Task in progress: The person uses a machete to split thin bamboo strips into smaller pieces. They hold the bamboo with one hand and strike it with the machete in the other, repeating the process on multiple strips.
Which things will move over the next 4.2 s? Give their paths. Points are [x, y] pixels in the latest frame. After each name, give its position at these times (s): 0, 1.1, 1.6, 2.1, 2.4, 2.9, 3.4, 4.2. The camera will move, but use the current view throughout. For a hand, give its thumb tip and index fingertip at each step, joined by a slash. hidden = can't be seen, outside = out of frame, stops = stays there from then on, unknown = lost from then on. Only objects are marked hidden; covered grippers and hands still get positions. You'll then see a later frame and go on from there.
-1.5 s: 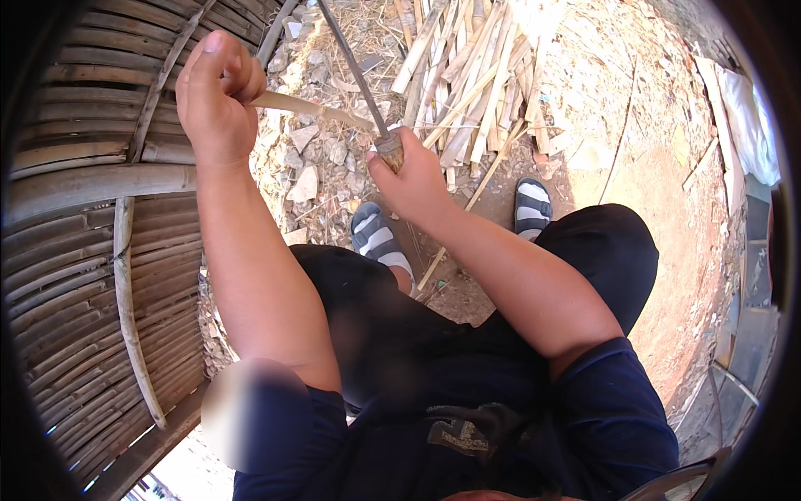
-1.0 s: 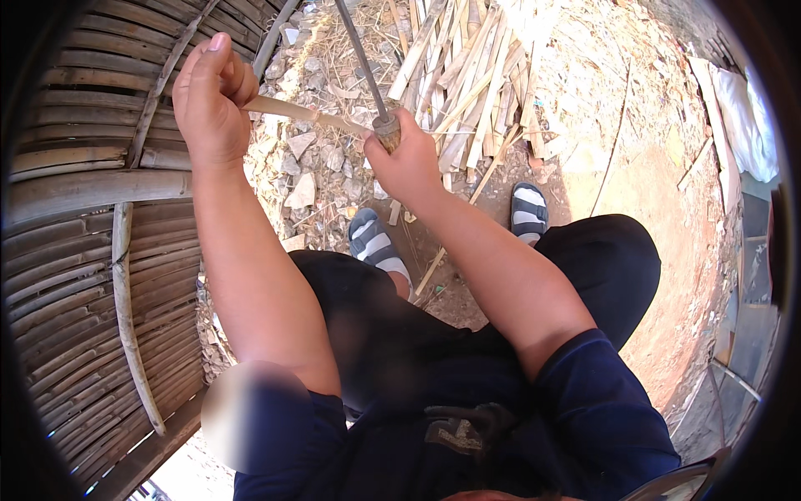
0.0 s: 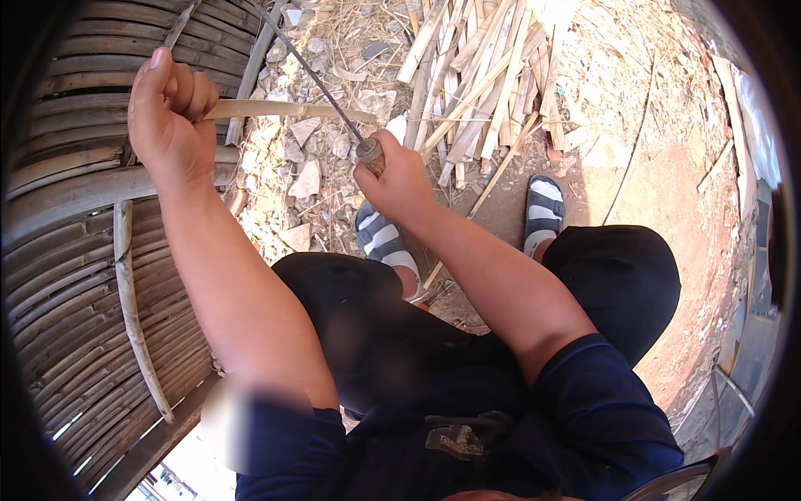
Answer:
machete with wooden handle: [338, 109] [345, 134] [358, 142] [353, 148] [360, 142] [365, 148] [371, 144] [374, 145]
right hand: [360, 172]/[372, 150] [371, 182]/[383, 168] [378, 182]/[390, 168] [371, 193]/[385, 182] [376, 195]/[391, 183] [381, 195]/[396, 185] [385, 187]/[401, 176] [387, 188]/[404, 171]

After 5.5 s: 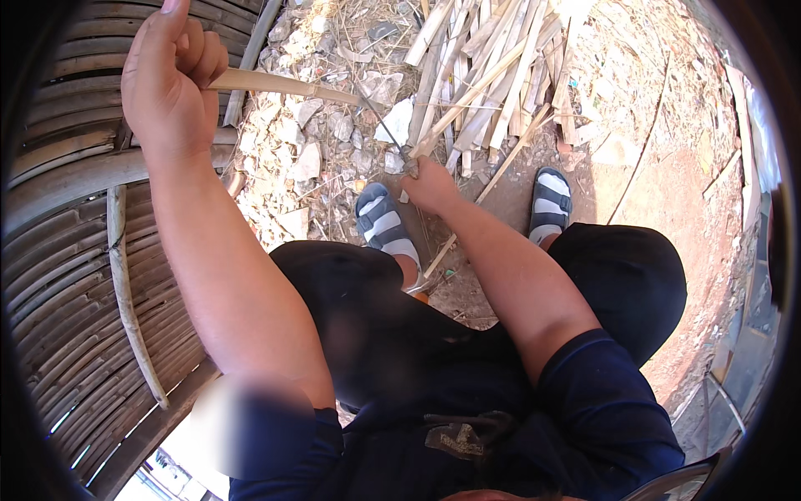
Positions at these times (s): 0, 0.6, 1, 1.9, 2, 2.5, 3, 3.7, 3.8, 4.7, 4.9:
machete with wooden handle: [390, 137] [402, 118] [403, 116] [387, 118] [384, 129] [375, 117] [391, 93] [401, 101] [393, 126] [390, 140] [401, 125]
thin bamboo strip: [282, 84] [286, 65] [317, 70] [295, 71] [294, 73] [292, 75] [290, 76] [298, 79] [297, 80] [291, 79] [306, 56]
left hand: [169, 1]/[168, 57] outside/[155, 70] outside/[237, 28] outside/[191, 30] outside/[192, 27] outside/[175, 37] outside/[169, 45] outside/[188, 40] outside/[188, 39] outside/[173, 43] outside/[199, 11]
right hand: [403, 171]/[419, 164] [406, 163]/[416, 158] [406, 165]/[417, 156] [387, 166]/[402, 161] [390, 178]/[406, 171] [381, 168]/[397, 158] [384, 154]/[398, 147] [390, 150]/[407, 150] [398, 168]/[414, 164] [398, 179]/[412, 177] [402, 167]/[412, 167]

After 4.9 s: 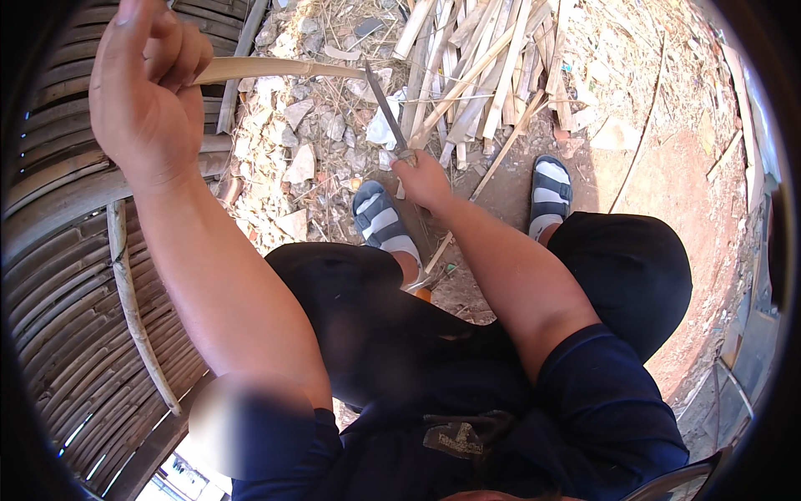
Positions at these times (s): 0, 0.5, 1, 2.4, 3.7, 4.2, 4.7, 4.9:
machete with wooden handle: [392, 121] [393, 118] [375, 99] [407, 84] [381, 130] [391, 81] [384, 129] [382, 93]
thin bamboo strip: [269, 66] [282, 67] [270, 76] [280, 76] [282, 85] [280, 86] [274, 91] [269, 91]
left hand: [133, 7]/[161, 37] [86, 83]/[166, 26] [107, 43]/[158, 36] outside/[187, 18] outside/[191, 32] outside/[189, 32] [165, 6]/[183, 41] [165, 1]/[183, 37]
right hand: [395, 164]/[406, 162] [393, 159]/[406, 161] [377, 147]/[393, 145] [393, 138]/[412, 135] [388, 169]/[402, 170] [384, 136]/[399, 137] [387, 164]/[392, 177] [380, 141]/[388, 143]

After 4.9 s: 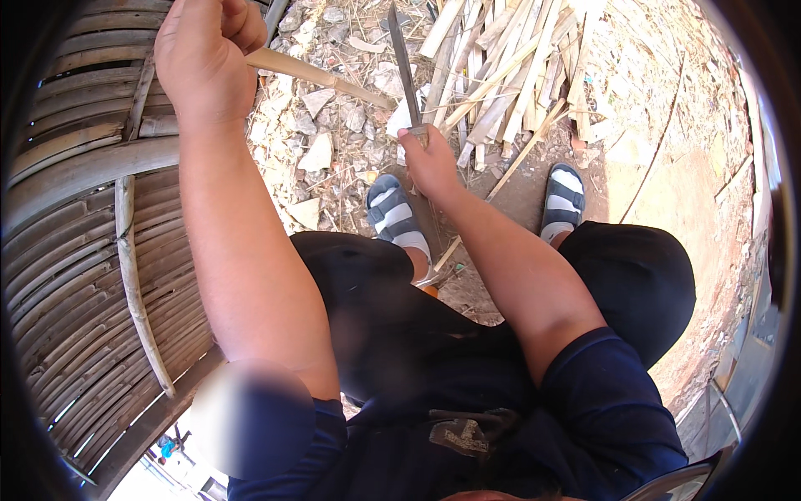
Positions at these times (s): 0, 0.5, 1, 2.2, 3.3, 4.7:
machete with wooden handle: [408, 88] [407, 136] [411, 137] [414, 124] [408, 87] [421, 78]
thin bamboo strip: [307, 71] [305, 75] [308, 75] [302, 59] [323, 54] [290, 57]
left hand: outside/[221, 7] outside/[218, 14] outside/[213, 18] outside/[190, 18] outside outside/[177, 25]
right hand: [403, 135]/[409, 138] [412, 168]/[418, 185] [416, 174]/[432, 177] [418, 157]/[425, 175] [405, 132]/[424, 136] [417, 125]/[434, 128]

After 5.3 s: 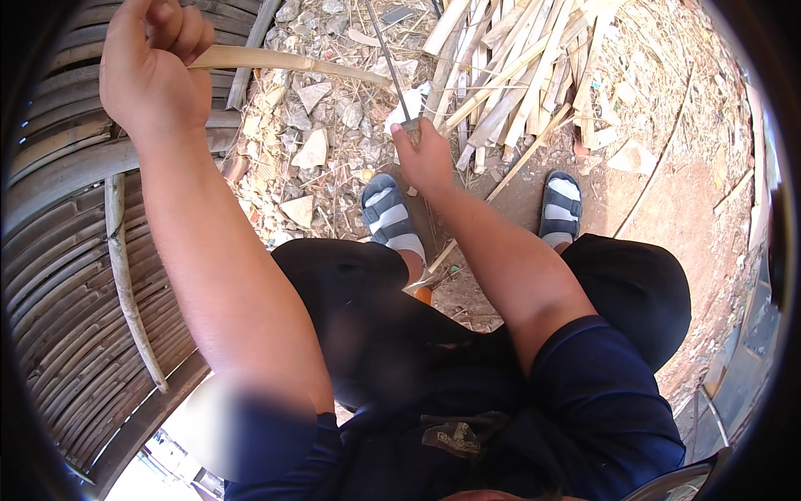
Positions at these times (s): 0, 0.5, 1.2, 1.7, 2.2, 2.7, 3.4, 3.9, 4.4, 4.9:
machete with wooden handle: [396, 84] [407, 107] [410, 112] [409, 128] [419, 79] outside [402, 42] [402, 40] [402, 48] [392, 57]
thin bamboo strip: [282, 60] [281, 61] [287, 60] [291, 65] [289, 53] [264, 53] [288, 62] [305, 56] stops
left hand: outside/[153, 24] outside/[154, 27] outside/[159, 21] outside/[179, 13] outside/[161, 14] [117, 22]/outside [142, 1]/outside outside [137, 1]/outside [141, 10]/outside
right hand: [396, 129]/[413, 128] [409, 130]/[407, 154] [412, 134]/[408, 158] [414, 155]/[426, 170] [417, 113]/[421, 129] [431, 9]/[456, 45] [428, 138]/[460, 132] [402, 142]/[427, 130] [402, 141]/[417, 126] [390, 150]/[407, 136]

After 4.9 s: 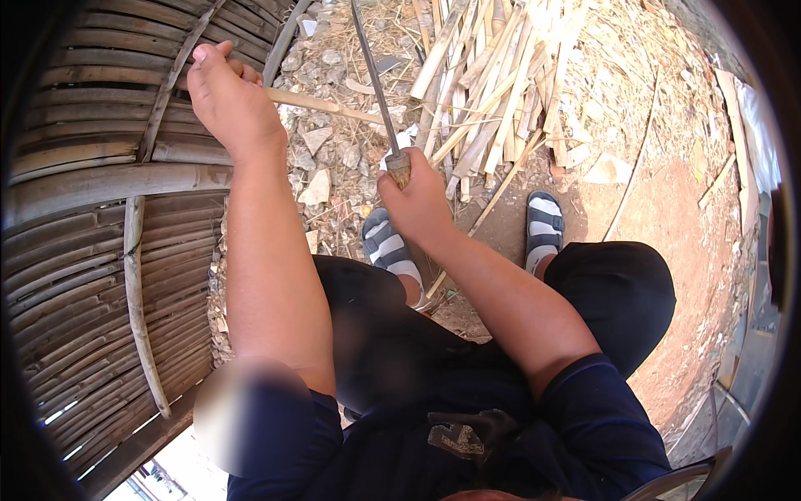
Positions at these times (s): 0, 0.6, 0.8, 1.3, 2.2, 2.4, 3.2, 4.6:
machete with wooden handle: [382, 103] [347, 108] [388, 144] [375, 148] [350, 151] [393, 130] [345, 140] [391, 128]
left hand: [196, 50]/[230, 46] [196, 69]/[216, 54] [189, 82]/[204, 66] [188, 93]/[196, 77] [191, 89]/[198, 73] [189, 93]/[195, 77] [193, 85]/[197, 70] [192, 86]/[193, 71]
right hand: [383, 179]/[397, 168] [371, 189]/[384, 177] [396, 199]/[410, 190] [381, 202]/[398, 193] [376, 206]/[393, 193] [393, 193]/[407, 186] [367, 205]/[385, 195] [389, 194]/[404, 188]

